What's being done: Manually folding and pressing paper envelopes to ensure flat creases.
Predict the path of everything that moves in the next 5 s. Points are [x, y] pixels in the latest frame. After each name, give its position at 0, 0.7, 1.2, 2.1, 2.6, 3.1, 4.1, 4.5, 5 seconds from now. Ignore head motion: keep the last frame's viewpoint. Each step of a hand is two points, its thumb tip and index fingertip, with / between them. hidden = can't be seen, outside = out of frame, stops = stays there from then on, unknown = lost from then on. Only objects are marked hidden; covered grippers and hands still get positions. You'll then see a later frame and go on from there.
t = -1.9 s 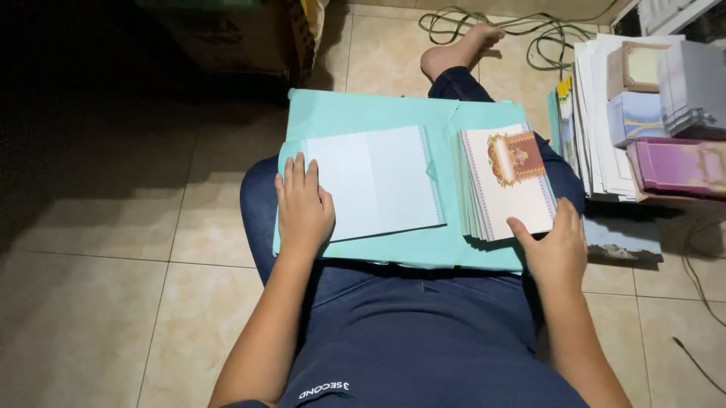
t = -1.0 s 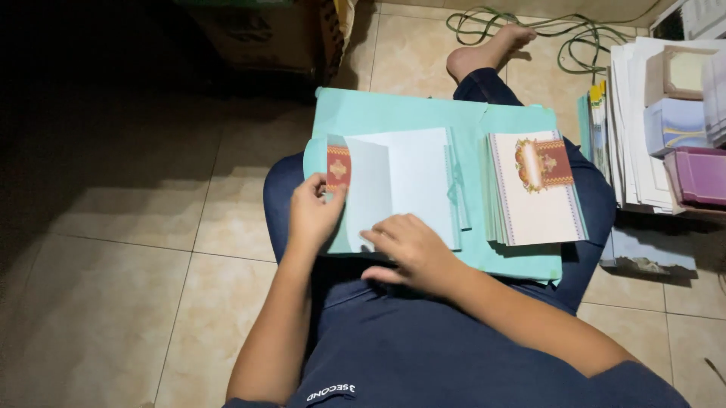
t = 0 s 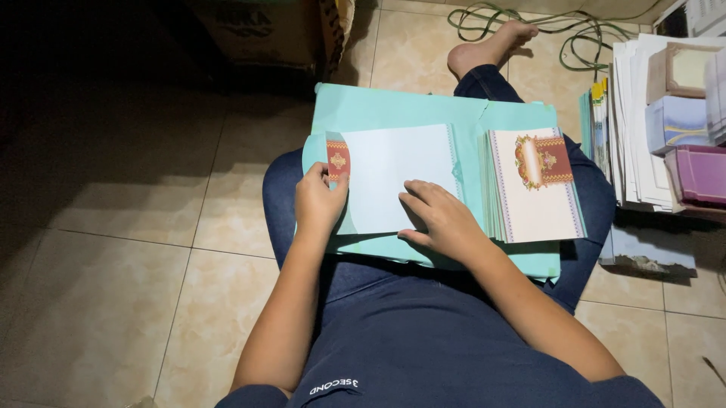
cream envelope with red and gold ornament: [535, 185] [535, 185] [535, 185] [535, 185] [535, 185] [535, 185] [541, 172] stops
left hand: [344, 178]/[335, 178] [339, 191]/[316, 167] [360, 183]/[343, 154] [369, 183]/[351, 153] [368, 184]/[350, 154] [368, 159]/[334, 134] stops
right hand: [403, 233]/[400, 195] [401, 230]/[402, 194] [397, 228]/[400, 193] [376, 171]/[388, 138] [375, 175]/[387, 142] [382, 196]/[390, 161] [506, 233]/[491, 194] [380, 216]/[369, 185] [393, 211]/[397, 177]

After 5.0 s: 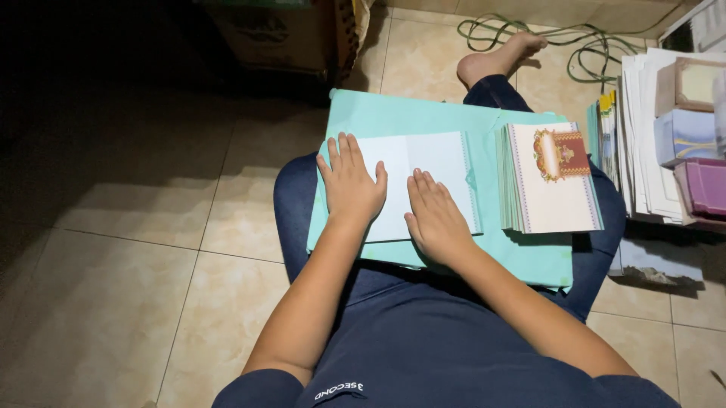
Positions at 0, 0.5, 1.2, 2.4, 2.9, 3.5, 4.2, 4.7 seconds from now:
left hand: [382, 163]/[351, 139] [388, 196]/[378, 161] [375, 175]/[357, 144] [382, 174]/[354, 145] [371, 176]/[349, 146] stops
right hand: [406, 212]/[410, 178] [393, 163]/[398, 133] [393, 186]/[404, 152] [391, 166]/[401, 135] [395, 199]/[407, 165] [393, 198]/[404, 163] [398, 209]/[408, 171] [555, 209]/[617, 194]

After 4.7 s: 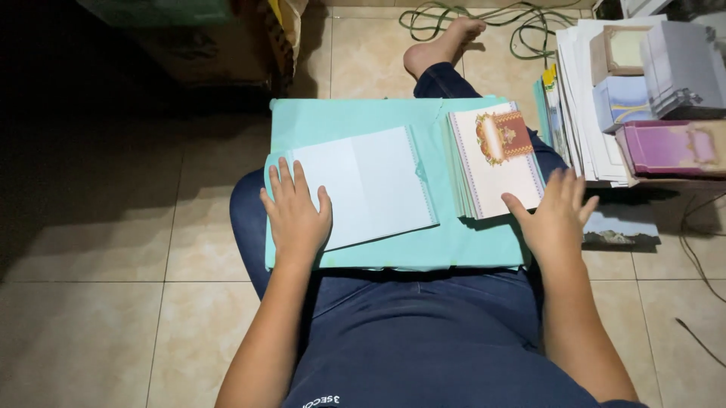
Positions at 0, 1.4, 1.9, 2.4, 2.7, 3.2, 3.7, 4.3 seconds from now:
cream envelope with red and gold ornament: [499, 159] [361, 194] [360, 195] [359, 195] [359, 194] [361, 194] stops
left hand: [321, 192]/[294, 167] [306, 197]/[305, 206] [308, 200]/[305, 210] [308, 200]/[304, 213] [308, 200]/[305, 213] [306, 217]/[275, 190] [326, 196]/[301, 172] [337, 196]/[316, 170]
right hand: [503, 198]/[558, 174] [375, 247]/[367, 210] [376, 247]/[367, 210] [365, 223]/[359, 194] [365, 218]/[358, 189] [364, 221]/[360, 190] [363, 220]/[360, 188] [354, 225]/[357, 188]

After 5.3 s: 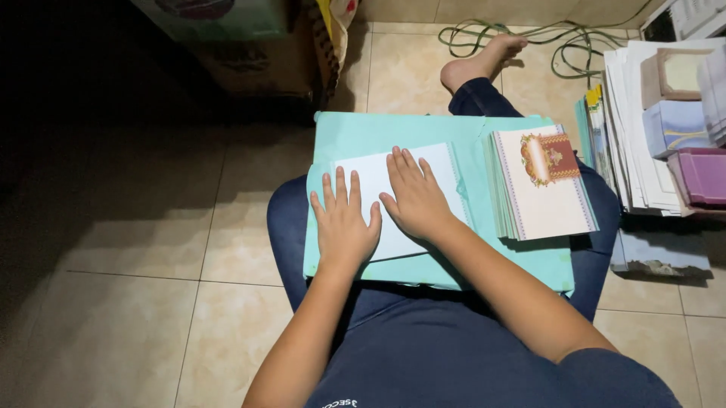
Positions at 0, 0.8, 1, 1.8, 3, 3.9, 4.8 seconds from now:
left hand: [377, 204]/[353, 175] [378, 203]/[348, 176] [380, 204]/[350, 175] [368, 185]/[343, 163] [373, 211]/[363, 181] [380, 210]/[358, 181] [379, 209]/[354, 179]
right hand: [381, 194]/[390, 158] [386, 216]/[394, 179] [386, 211]/[393, 175] [382, 225]/[393, 188] [379, 186]/[391, 155] [391, 229]/[398, 193] [381, 186]/[390, 153]

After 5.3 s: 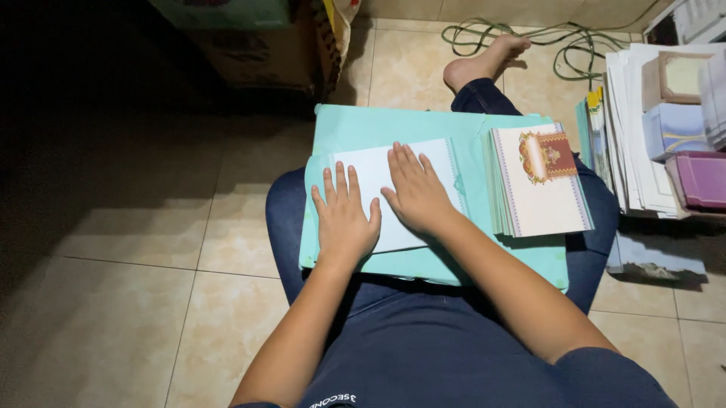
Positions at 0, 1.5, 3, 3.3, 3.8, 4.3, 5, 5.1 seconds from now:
right hand: [383, 189]/[392, 154] [381, 186]/[388, 153] [389, 175]/[393, 146] [390, 176]/[394, 147] [390, 208]/[396, 176] [384, 200]/[392, 167] [386, 200]/[395, 166] [390, 211]/[397, 176]

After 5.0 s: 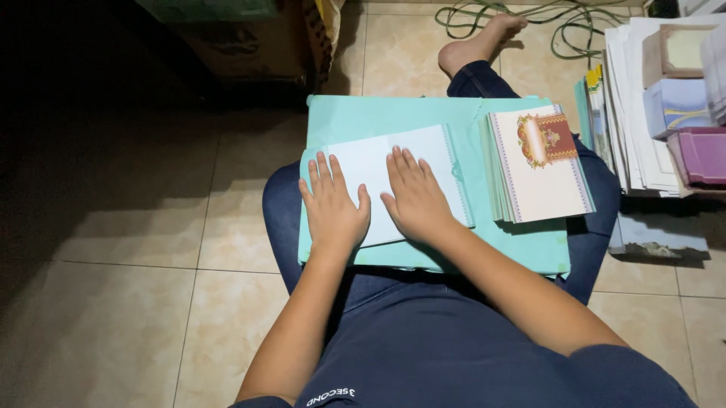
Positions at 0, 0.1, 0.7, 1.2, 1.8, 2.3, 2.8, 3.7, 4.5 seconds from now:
cream envelope with red and gold ornament: [541, 162] [541, 162] [541, 162] [541, 162] [542, 158] [408, 183] [397, 188] stops
left hand: [364, 187]/[333, 160] [364, 188]/[334, 160] [371, 196]/[356, 165] [361, 193]/[342, 164] [359, 196]/[343, 166] [362, 180]/[360, 181] [347, 188]/[340, 191] [346, 191]/[336, 191] [364, 191]/[343, 159]
right hand: [381, 193]/[389, 158] [386, 204]/[392, 169] [387, 197]/[393, 164] [406, 223]/[400, 189] [556, 203]/[589, 185] [363, 259]/[380, 238] [400, 248]/[392, 206] [382, 210]/[390, 166] [382, 209]/[391, 166]

